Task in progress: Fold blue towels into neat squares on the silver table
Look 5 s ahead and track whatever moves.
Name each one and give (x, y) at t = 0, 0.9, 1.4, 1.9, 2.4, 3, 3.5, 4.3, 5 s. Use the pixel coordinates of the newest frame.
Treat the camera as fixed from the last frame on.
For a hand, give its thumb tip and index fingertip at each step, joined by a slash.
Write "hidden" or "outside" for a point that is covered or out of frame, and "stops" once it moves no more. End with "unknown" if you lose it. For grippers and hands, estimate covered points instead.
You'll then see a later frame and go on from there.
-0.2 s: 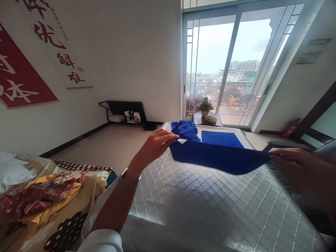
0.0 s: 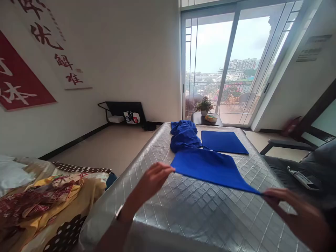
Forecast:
blue towel: (209, 169) (203, 186) (202, 189) stops
left hand: (170, 174)/(176, 171) (169, 207)/(175, 207) (214, 209)/(212, 191) (184, 206)/(179, 187) (193, 198)/(185, 182) (186, 185)/(180, 173) (181, 185)/(174, 173) (186, 166)/(180, 159) (217, 174)/(214, 164)

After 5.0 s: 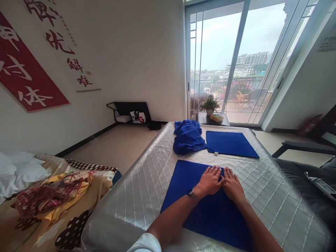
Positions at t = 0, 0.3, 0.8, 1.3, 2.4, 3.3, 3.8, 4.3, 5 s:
blue towel: (204, 198) (204, 198) (204, 198) (203, 199) (210, 210) (201, 197) stops
left hand: (223, 179)/(219, 168) (205, 172)/(201, 163) (183, 161)/(183, 159) (182, 158)/(182, 157) (167, 147)/(167, 145) (219, 176)/(219, 171) (188, 166)/(183, 159) (212, 172)/(205, 163) (181, 172)/(175, 164)
right hand: (222, 177)/(224, 169) (222, 177)/(224, 169) (227, 175)/(228, 168) (229, 167)/(230, 169) unknown

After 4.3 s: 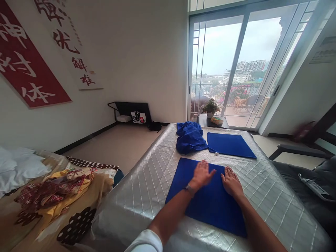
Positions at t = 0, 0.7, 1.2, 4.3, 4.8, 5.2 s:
blue towel: (204, 191) (204, 191) (204, 191) (216, 200) (235, 208) (238, 156)
left hand: (214, 170)/(207, 162) (185, 169)/(178, 162) (232, 194)/(228, 181) (168, 191)/(174, 184) (179, 174)/(187, 169) (211, 125)/(210, 126)
right hand: (223, 175)/(226, 168) (224, 176)/(226, 168) (228, 197)/(225, 185) unknown

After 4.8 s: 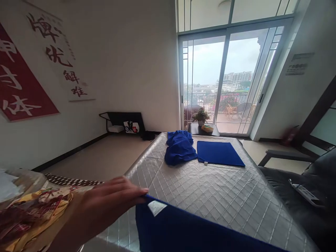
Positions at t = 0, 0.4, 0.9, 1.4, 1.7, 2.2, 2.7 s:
blue towel: (197, 237) (221, 167) (219, 150) (218, 153) (218, 153) (218, 154) (221, 155)
left hand: (142, 197)/(151, 190) (194, 136)/(193, 137) (202, 155)/(203, 155) (201, 162)/(201, 162) (200, 160)/(201, 159) (200, 162)/(202, 163) (204, 162)/(206, 161)

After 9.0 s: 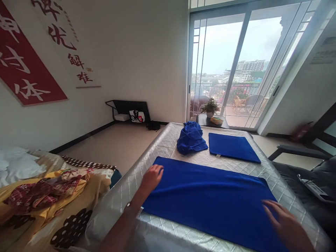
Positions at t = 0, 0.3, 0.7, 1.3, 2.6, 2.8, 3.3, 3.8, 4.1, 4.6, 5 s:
left hand: (163, 171)/(165, 169) (198, 172)/(198, 166) (196, 170)/(197, 163) (166, 162)/(164, 156) (190, 166)/(187, 161) (206, 172)/(206, 167) (164, 162)/(162, 156) (198, 168)/(198, 163) (190, 168)/(189, 162) (182, 163)/(181, 158) (202, 172)/(200, 164)
right hand: (252, 196)/(247, 193) (206, 175)/(207, 168) (206, 175)/(207, 167) (257, 183)/(261, 177) (229, 179)/(230, 172) (208, 175)/(208, 168) (257, 183)/(260, 177) (211, 176)/(211, 168) (225, 179)/(227, 171) (235, 178)/(237, 171) (214, 176)/(216, 168)

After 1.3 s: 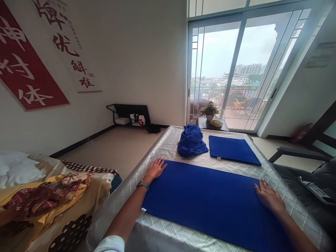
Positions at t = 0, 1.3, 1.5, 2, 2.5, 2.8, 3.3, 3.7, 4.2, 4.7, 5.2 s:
left hand: (166, 166)/(165, 160) (191, 170)/(188, 165) (207, 175)/(207, 171) (165, 166)/(163, 160) (199, 172)/(198, 166) (190, 172)/(189, 166) (183, 167)/(182, 162) (203, 176)/(200, 168) (169, 164)/(166, 159) (202, 190)/(199, 178) (156, 184)/(151, 175)
right hand: (258, 186)/(262, 181) (230, 182)/(231, 175) (209, 179)/(209, 171) (258, 186)/(261, 180) (212, 179)/(212, 171) (226, 183)/(228, 175) (236, 182)/(237, 174) (215, 179)/(216, 172) (255, 185)/(259, 180) (215, 193)/(216, 182) (266, 215)/(269, 203)

